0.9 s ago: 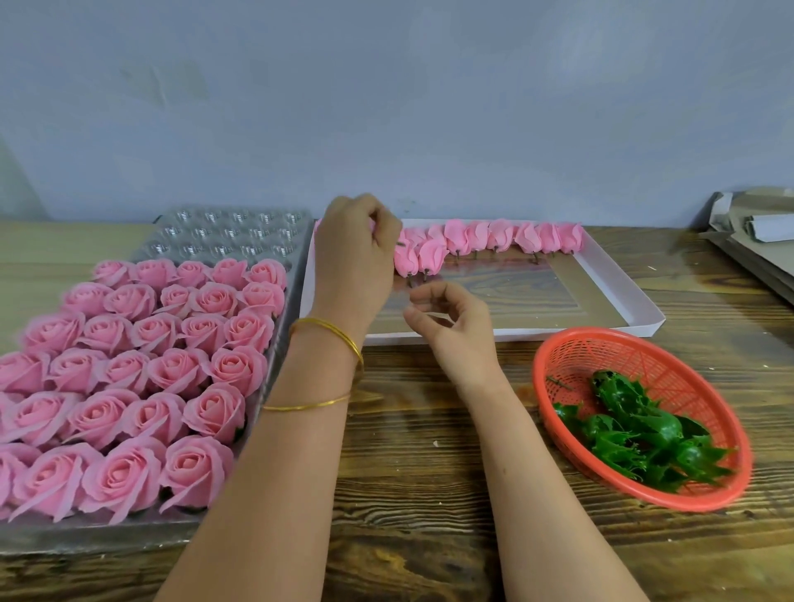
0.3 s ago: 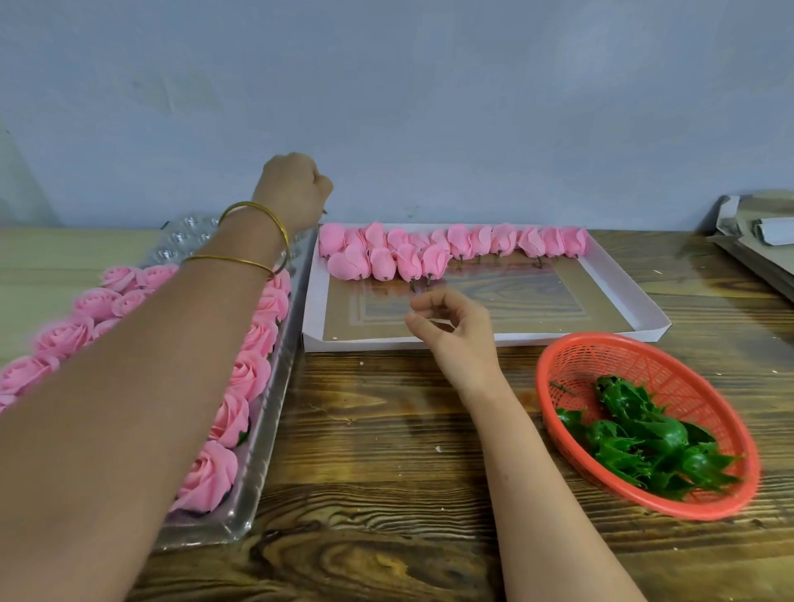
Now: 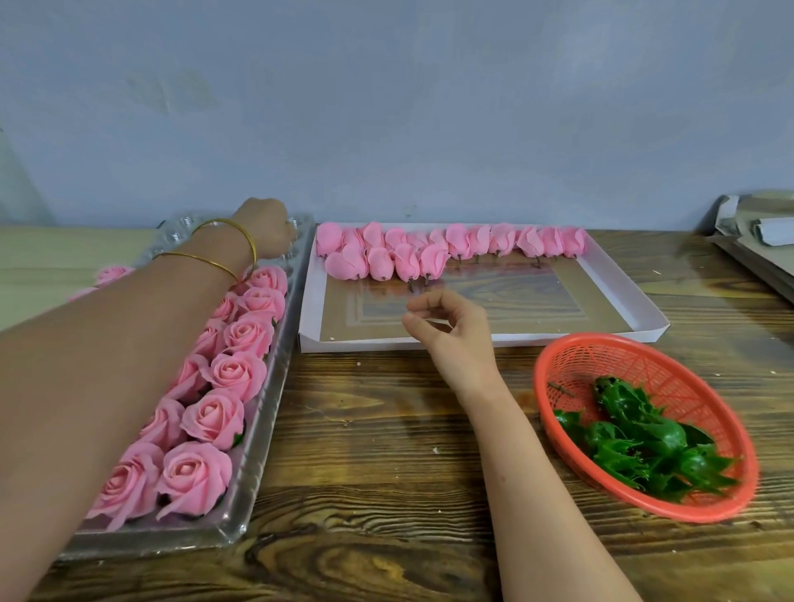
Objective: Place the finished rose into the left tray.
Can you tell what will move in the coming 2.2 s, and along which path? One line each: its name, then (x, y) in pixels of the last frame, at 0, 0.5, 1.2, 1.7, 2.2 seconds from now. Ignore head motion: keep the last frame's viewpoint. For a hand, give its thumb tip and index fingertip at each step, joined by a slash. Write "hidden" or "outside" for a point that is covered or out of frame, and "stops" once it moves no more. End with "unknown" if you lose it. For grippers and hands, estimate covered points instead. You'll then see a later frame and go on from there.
left hand: (284, 223)/(273, 239) (284, 256)/(277, 266) (307, 254)/(285, 274) (317, 264)/(288, 260) (326, 253)/(289, 227)

